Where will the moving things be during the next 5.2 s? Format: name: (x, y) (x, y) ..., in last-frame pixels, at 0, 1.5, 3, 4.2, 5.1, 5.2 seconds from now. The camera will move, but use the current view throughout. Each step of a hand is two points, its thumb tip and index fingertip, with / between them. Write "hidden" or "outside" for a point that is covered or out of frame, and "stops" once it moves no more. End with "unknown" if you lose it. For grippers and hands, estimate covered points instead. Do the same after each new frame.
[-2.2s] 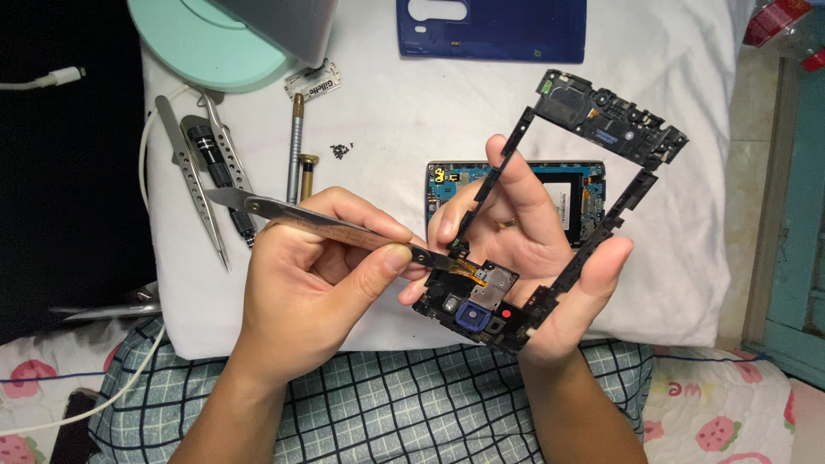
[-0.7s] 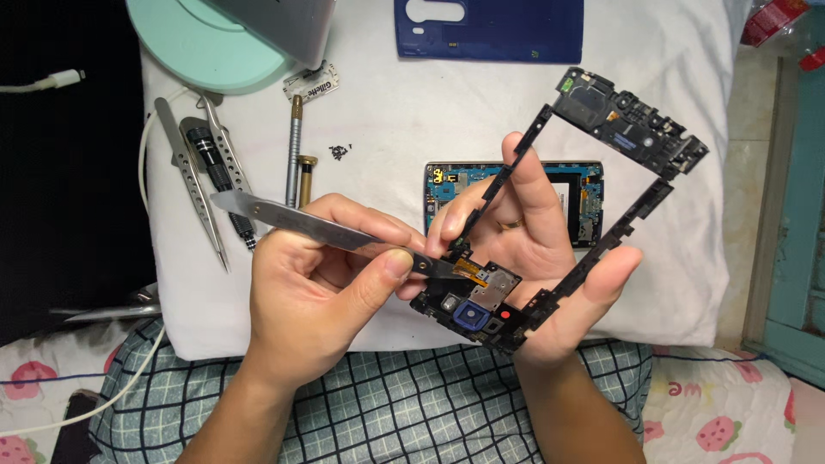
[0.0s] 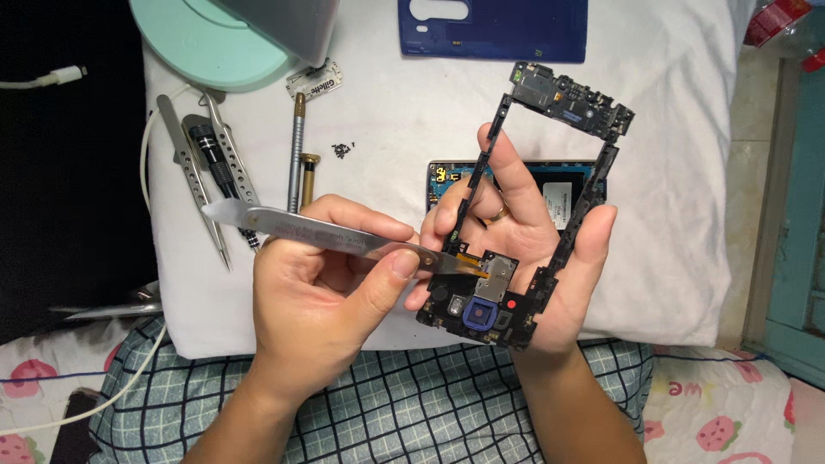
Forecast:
flat metal pry tool: (342, 238) (367, 340) (306, 308) (322, 320) (289, 252) (296, 274)
black phone midframe: (490, 300) (489, 303) (474, 294) (458, 284) stops
left hand: (413, 263)/(400, 243) (442, 331)/(436, 307) (387, 280)/(383, 268) (394, 277)/(397, 264) (373, 253)/(378, 242) (378, 261)/(376, 246)
right hand: (610, 214)/(491, 137) (604, 218)/(525, 122) (495, 277)/(549, 127) (473, 268)/(561, 139) (472, 274)/(539, 133) (472, 272)/(550, 135)

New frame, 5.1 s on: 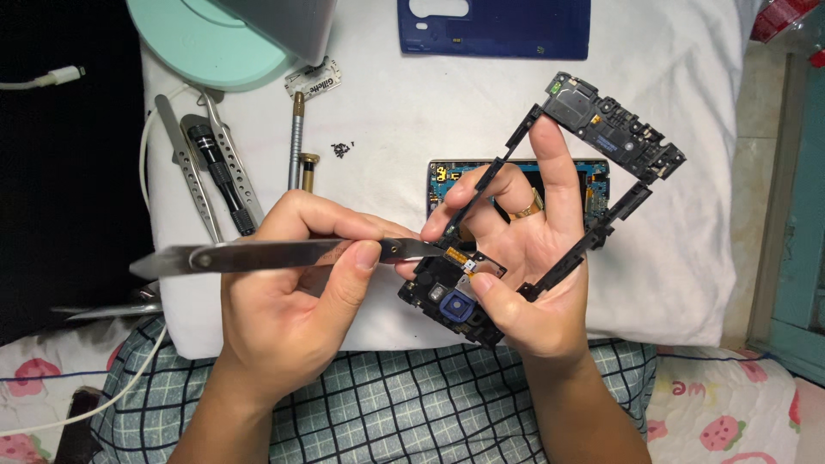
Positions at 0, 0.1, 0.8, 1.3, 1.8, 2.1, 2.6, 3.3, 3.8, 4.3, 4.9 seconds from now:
flat metal pry tool: (290, 254) (296, 277) (297, 272) (291, 254) (296, 261) (298, 266) (292, 258) (302, 256) (297, 247) (302, 244) (298, 240)
left hand: (374, 254)/(379, 243) (379, 263)/(378, 247) (378, 258)/(375, 252) (375, 254)/(376, 249) (377, 252)/(378, 248) (379, 256)/(377, 250) (374, 258)/(374, 253) (377, 249)/(379, 242) (375, 248)/(373, 244) (374, 238)/(378, 238) (373, 245)/(374, 243)
right hand: (475, 275)/(542, 132) (475, 273)/(553, 135) (475, 271)/(564, 138) (473, 276)/(552, 135) (473, 275)/(573, 143) (475, 273)/(583, 150) (474, 282)/(546, 138) (473, 275)/(592, 157) (469, 277)/(563, 145) (472, 276)/(600, 169) (466, 278)/(568, 147)

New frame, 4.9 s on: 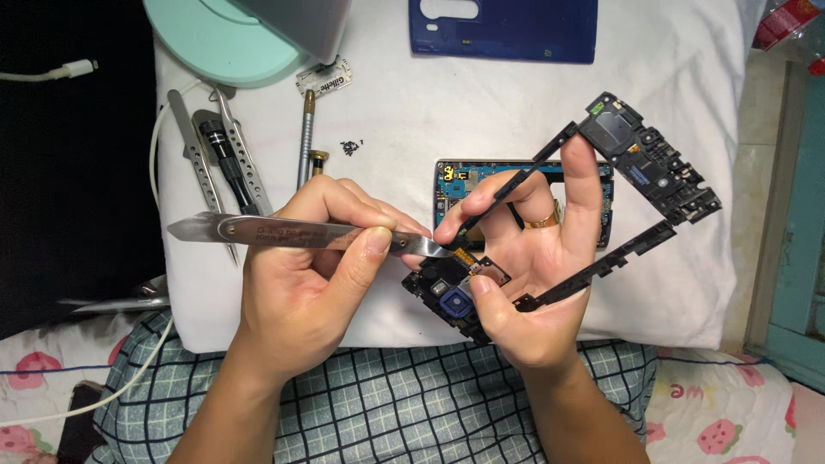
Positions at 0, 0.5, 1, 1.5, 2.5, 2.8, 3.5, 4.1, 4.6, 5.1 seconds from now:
flat metal pry tool: (309, 235) (307, 239) (319, 245) (322, 242) (327, 256) (328, 261) (338, 280) (332, 278) (326, 263) (327, 264)
left hand: (383, 241)/(383, 239) (397, 244)/(391, 237) (399, 240)/(394, 236) (399, 242)/(389, 238) (406, 249)/(404, 243) (407, 249)/(405, 242) (419, 260)/(413, 255) (417, 261)/(408, 254) (411, 254)/(401, 249) (411, 254)/(400, 250)
right hand: (473, 276)/(576, 149) (475, 272)/(580, 150) (477, 271)/(610, 169) (480, 273)/(629, 182) (484, 270)/(615, 167) (485, 265)/(599, 148) (495, 267)/(602, 143) stops

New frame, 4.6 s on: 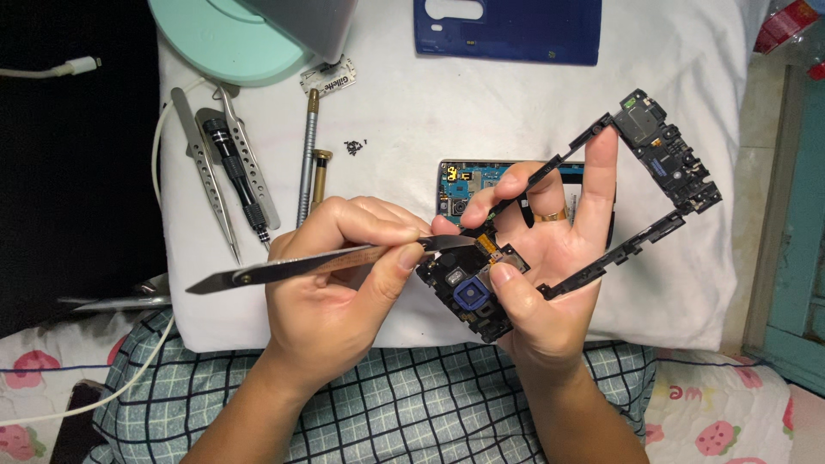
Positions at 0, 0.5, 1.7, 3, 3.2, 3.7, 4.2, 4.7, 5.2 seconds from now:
flat metal pry tool: (330, 262) (331, 263) (352, 265) (339, 312) (335, 290) (333, 298) (340, 333) (326, 298) (326, 303)
black phone midframe: (477, 284) (477, 284) (473, 279) (470, 279) (463, 279) stops
left hand: (415, 253)/(405, 249) (415, 254)/(404, 249) (415, 249)/(410, 253) (425, 263)/(418, 268) (423, 245)/(412, 254) (426, 252)/(410, 259) (431, 267)/(413, 272) (420, 251)/(401, 260) (422, 253)/(403, 262)
right hand: (497, 269)/(603, 143) (498, 268)/(603, 143) (496, 272)/(667, 199) (484, 268)/(619, 157) (481, 264)/(607, 149) (479, 268)/(602, 151) (480, 269)/(604, 154) (472, 272)/(608, 160) (473, 271)/(612, 163)

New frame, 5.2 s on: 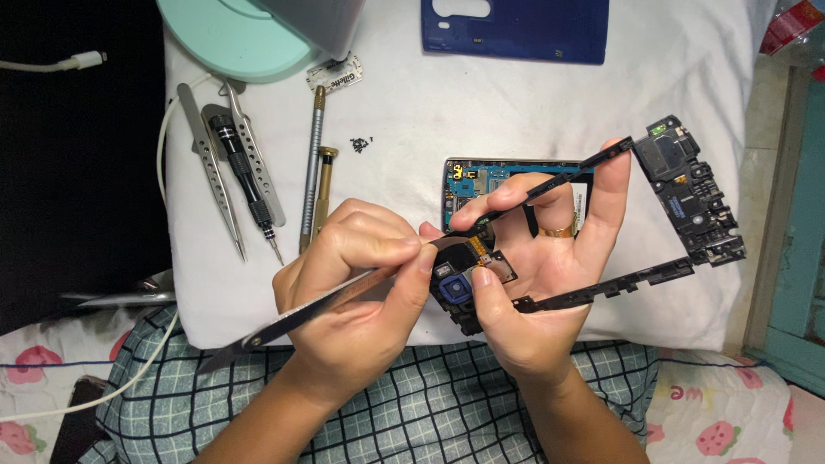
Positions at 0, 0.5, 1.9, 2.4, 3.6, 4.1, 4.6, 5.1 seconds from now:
flat metal pry tool: (333, 300) (341, 321) (331, 313) (334, 297) (335, 303) (332, 302) (333, 306) (330, 297)
left hand: (428, 251)/(410, 260) (437, 256)/(420, 266) (430, 251)/(407, 266) (424, 246)/(404, 263) (447, 304)/(412, 265) (447, 310)/(410, 267) (452, 307)/(410, 272) (449, 302)/(411, 267)
right hand: (478, 270)/(618, 162) (483, 268)/(610, 160) (476, 270)/(611, 156) (476, 268)/(619, 170) (490, 271)/(583, 134) (490, 274)/(580, 134) stops

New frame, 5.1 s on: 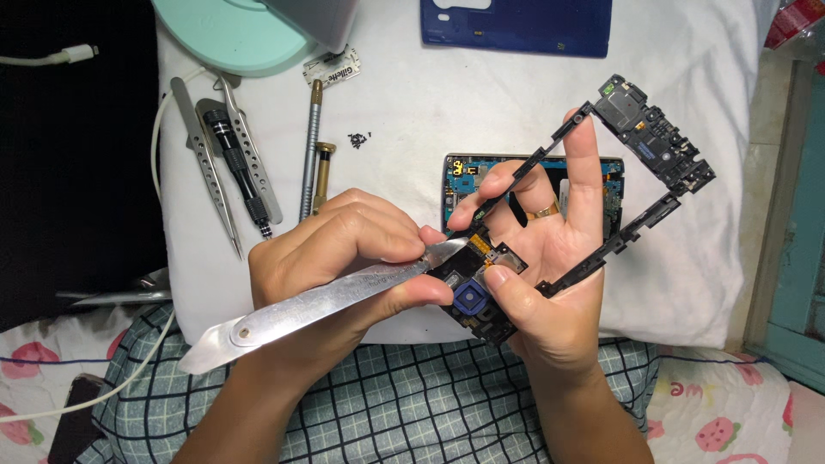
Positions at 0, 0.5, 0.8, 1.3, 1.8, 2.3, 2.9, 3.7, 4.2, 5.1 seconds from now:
left hand: (451, 303)/(411, 268) (450, 299)/(410, 268) (453, 296)/(410, 268) (448, 290)/(411, 266) (451, 293)/(413, 263) (450, 289)/(412, 265) (450, 286)/(410, 265) (450, 284)/(408, 266) (457, 294)/(415, 267) (450, 303)/(418, 269)

